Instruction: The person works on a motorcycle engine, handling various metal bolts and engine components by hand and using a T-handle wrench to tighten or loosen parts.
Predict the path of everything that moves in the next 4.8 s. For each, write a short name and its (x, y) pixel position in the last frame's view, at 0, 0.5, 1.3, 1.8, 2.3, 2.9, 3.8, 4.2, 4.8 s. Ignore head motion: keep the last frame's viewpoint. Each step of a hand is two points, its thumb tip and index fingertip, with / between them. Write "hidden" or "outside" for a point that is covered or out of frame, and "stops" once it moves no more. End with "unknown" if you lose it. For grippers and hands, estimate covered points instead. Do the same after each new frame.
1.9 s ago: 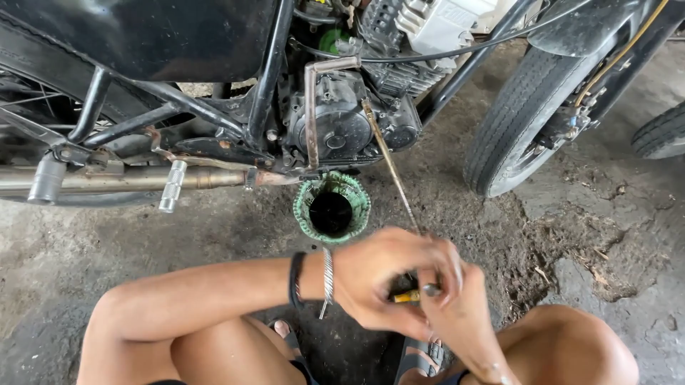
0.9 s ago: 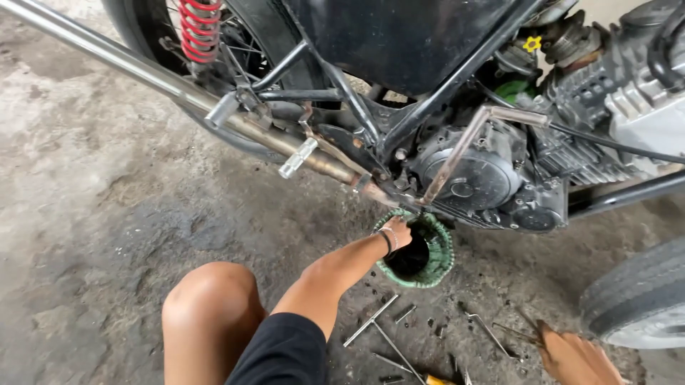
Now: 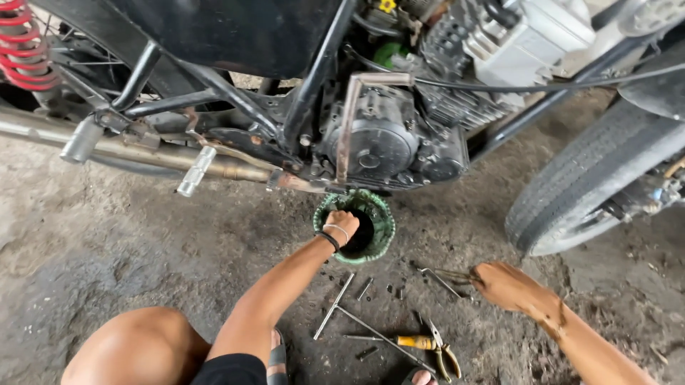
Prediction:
oily metal bolt: hidden (372, 216) (357, 234) hidden hidden hidden (383, 216) (396, 183) (379, 119)
left hand: (346, 231)/(348, 231) (369, 212)/(372, 200) (361, 228)/(360, 222) (389, 218)/(390, 212) (353, 221)/(352, 217) (355, 221)/(355, 215) (398, 237)/(388, 228) (407, 192)/(387, 183) (390, 132)/(365, 135)
right hand: (479, 286)/(489, 297) (469, 279)/(479, 284) (476, 275)/(486, 282) (474, 276)/(486, 282) (478, 276)/(489, 281) (478, 276)/(488, 280) (479, 274)/(490, 281) (479, 275)/(491, 282) (474, 275)/(485, 281)

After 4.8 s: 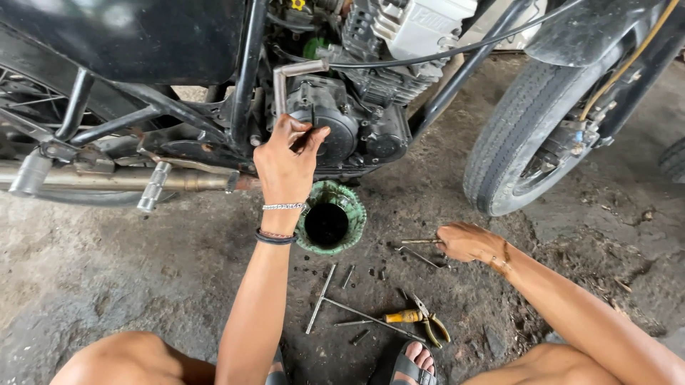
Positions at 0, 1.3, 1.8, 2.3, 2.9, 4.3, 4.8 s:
oily metal bolt: (312, 117) (303, 111) (307, 113) (306, 113) (307, 111) stops
left hand: (325, 126)/(302, 133) (318, 124)/(300, 129) (320, 130)/(303, 132) (320, 124)/(300, 125) (315, 126)/(307, 125) (305, 109)/(272, 90) (305, 115)/(279, 93)

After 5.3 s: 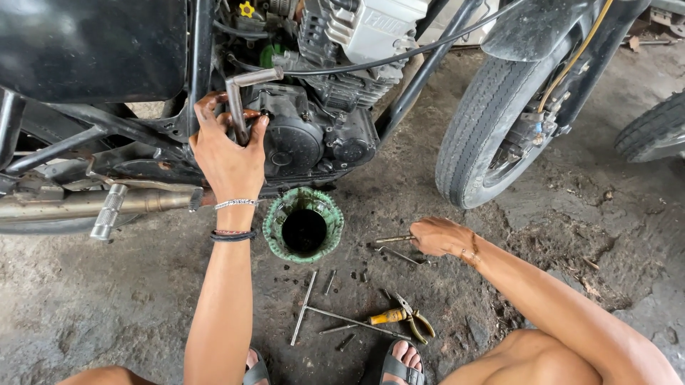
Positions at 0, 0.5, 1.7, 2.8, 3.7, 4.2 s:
left hand: (264, 120)/(228, 99) (263, 127)/(232, 103) (265, 123)/(228, 100) (265, 120)/(214, 86) (266, 123)/(218, 90) (266, 120)/(216, 93)

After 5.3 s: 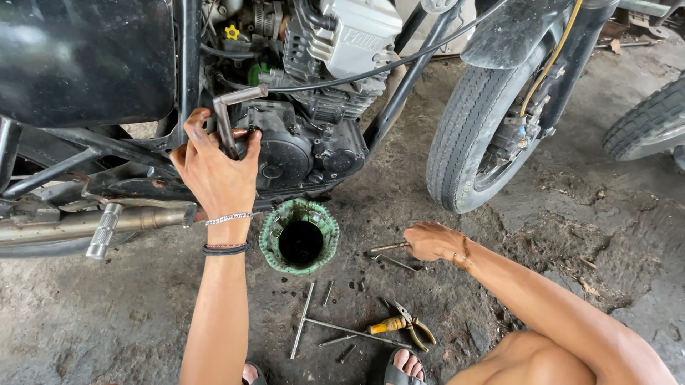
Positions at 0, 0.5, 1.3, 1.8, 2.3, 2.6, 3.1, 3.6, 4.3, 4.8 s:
left hand: (255, 138)/(218, 118) (258, 138)/(208, 110) (253, 138)/(213, 117) (254, 135)/(216, 115) (255, 136)/(221, 120) (254, 136)/(215, 122) (256, 135)/(206, 109) (256, 137)/(213, 113) (253, 139)/(227, 123) (255, 138)/(245, 138)

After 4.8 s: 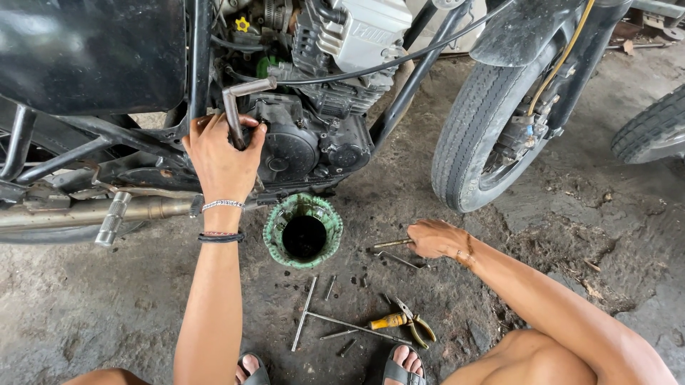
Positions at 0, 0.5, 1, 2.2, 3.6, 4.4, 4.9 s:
long oily T-handle wrench: (397, 242) (396, 243) (396, 242) (424, 259) (306, 208) (281, 224) (289, 218)
left hand: (265, 130)/(255, 130) (264, 128)/(228, 105) (255, 128)/(218, 94) (233, 137)/(230, 137) (290, 143)/(310, 138) (285, 151)/(284, 169) (292, 150)/(292, 168)
right hand: (412, 247)/(420, 247) (412, 248)/(421, 248) (409, 246)/(419, 246) (451, 260)/(459, 266) (307, 275)/(310, 301) (277, 219)/(276, 252) (277, 239)/(293, 254)

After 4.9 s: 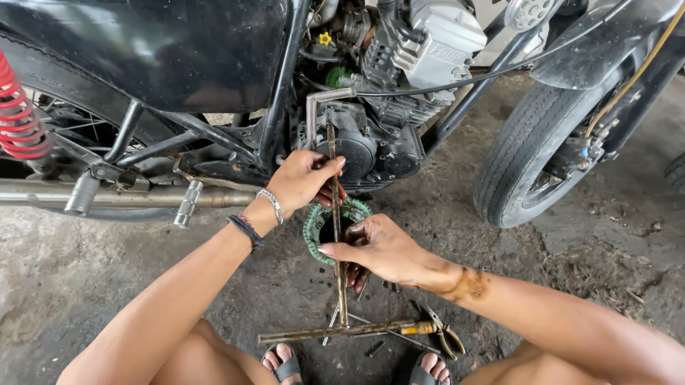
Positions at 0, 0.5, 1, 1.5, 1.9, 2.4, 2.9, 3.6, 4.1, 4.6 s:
long oily T-handle wrench: (337, 227) (317, 229) (328, 232) (331, 230) (328, 224) (315, 228) (326, 231) (330, 224) (325, 223) (319, 223)
left hand: (344, 160)/(341, 177) (326, 181)/(331, 189) (331, 186)/(332, 196) (331, 190)/(332, 184) (322, 185)/(330, 181) (317, 180)/(330, 182) (320, 188)/(330, 184) (331, 188)/(333, 186) (329, 190)/(325, 188) (319, 183)/(320, 184)
right hand: (328, 246)/(341, 262) (313, 238)/(300, 255) (323, 251)/(320, 266) (315, 242)/(320, 257) (326, 210)/(311, 242) (311, 236)/(295, 250) (318, 230)/(289, 250) (305, 242)/(306, 244) (316, 238)/(309, 253) (307, 252)/(307, 254)

